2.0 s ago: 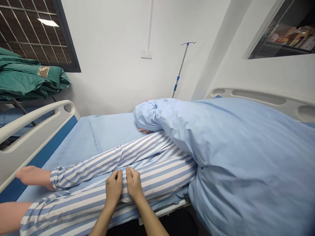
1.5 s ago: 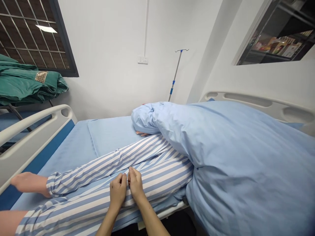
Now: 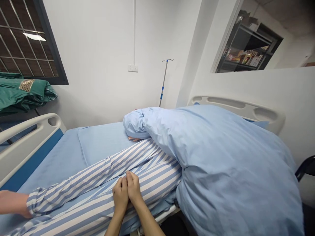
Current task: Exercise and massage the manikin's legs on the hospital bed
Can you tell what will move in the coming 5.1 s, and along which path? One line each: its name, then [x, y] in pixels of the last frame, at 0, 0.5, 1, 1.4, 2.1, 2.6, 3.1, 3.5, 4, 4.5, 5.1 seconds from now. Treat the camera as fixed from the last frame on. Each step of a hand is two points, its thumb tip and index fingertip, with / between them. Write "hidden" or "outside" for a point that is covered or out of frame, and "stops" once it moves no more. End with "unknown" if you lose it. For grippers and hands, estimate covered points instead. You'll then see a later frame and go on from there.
left hand: [125, 178]/[127, 187] [126, 179]/[126, 188] [131, 172]/[132, 181] [131, 174]/[135, 181] [135, 171]/[136, 180] [140, 172]/[141, 181] [142, 171]/[141, 181] [150, 166]/[151, 176] [151, 168]/[150, 177] [155, 165]/[153, 173] [156, 163]/[157, 171]
right hand: [128, 172]/[128, 182] [128, 176]/[128, 186] [135, 172]/[133, 181] [135, 170]/[136, 179] [141, 170]/[139, 178] [143, 168]/[144, 177] [152, 166]/[152, 175] [153, 165]/[152, 174] [157, 162]/[157, 171] stops

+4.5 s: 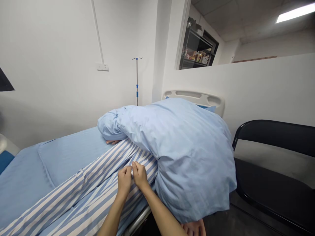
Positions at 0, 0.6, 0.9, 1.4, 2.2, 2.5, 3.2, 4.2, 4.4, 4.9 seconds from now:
left hand: [130, 165]/[128, 174] [131, 162]/[133, 171] [132, 163]/[132, 173] [137, 156]/[140, 163] [140, 162]/[143, 166] [64, 195]/[62, 208] outside outside outside outside
right hand: [133, 162]/[133, 171] [133, 161]/[134, 170] [140, 156]/[142, 164] [141, 156]/[141, 163] [143, 155]/[145, 161] unknown

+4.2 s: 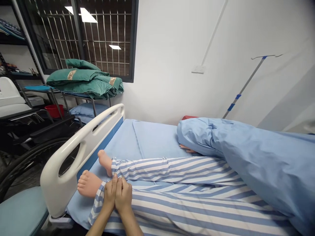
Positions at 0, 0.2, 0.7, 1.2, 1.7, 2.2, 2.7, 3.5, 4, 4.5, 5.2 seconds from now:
left hand: [117, 180]/[118, 180] [119, 175]/[120, 179] [123, 173]/[123, 178] unknown
right hand: [120, 178]/[115, 187] [121, 176]/[116, 185] [124, 174]/[118, 182] [125, 176]/[120, 183] [126, 175]/[122, 184] [129, 177]/[124, 185] [133, 176]/[130, 186] [138, 178]/[133, 189] [139, 176]/[136, 186] [142, 178]/[139, 188] [146, 179]/[143, 189]

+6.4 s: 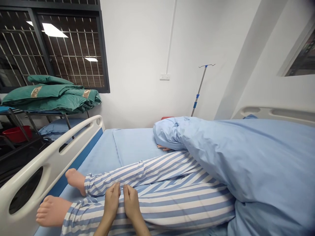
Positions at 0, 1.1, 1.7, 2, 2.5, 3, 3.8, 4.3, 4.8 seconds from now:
left hand: [120, 181]/[119, 192] [131, 182]/[132, 192] [134, 186]/[137, 194] [136, 182]/[137, 193] [140, 186]/[140, 197] [145, 184]/[145, 194] [149, 183]/[149, 194] [153, 187]/[153, 197] [161, 186]/[162, 196]
right hand: [125, 184]/[123, 195] [134, 184]/[132, 194] [135, 185]/[134, 194] [139, 183]/[137, 193] [143, 182]/[142, 192] [147, 182]/[145, 191] [155, 182]/[154, 193] [156, 185]/[154, 194] [164, 182]/[163, 192]

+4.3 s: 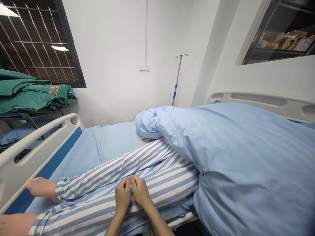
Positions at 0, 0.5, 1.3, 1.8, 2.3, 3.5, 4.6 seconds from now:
left hand: [129, 179]/[129, 188] [136, 176]/[138, 186] [142, 174]/[144, 184] [144, 176]/[144, 187] [149, 173]/[151, 183] [160, 170]/[159, 179] [168, 164]/[169, 173]
right hand: [131, 177]/[130, 185] [139, 173]/[139, 182] [145, 173]/[144, 182] [147, 171]/[147, 180] [152, 168]/[152, 177] [163, 164]/[165, 172] [171, 163]/[171, 171]

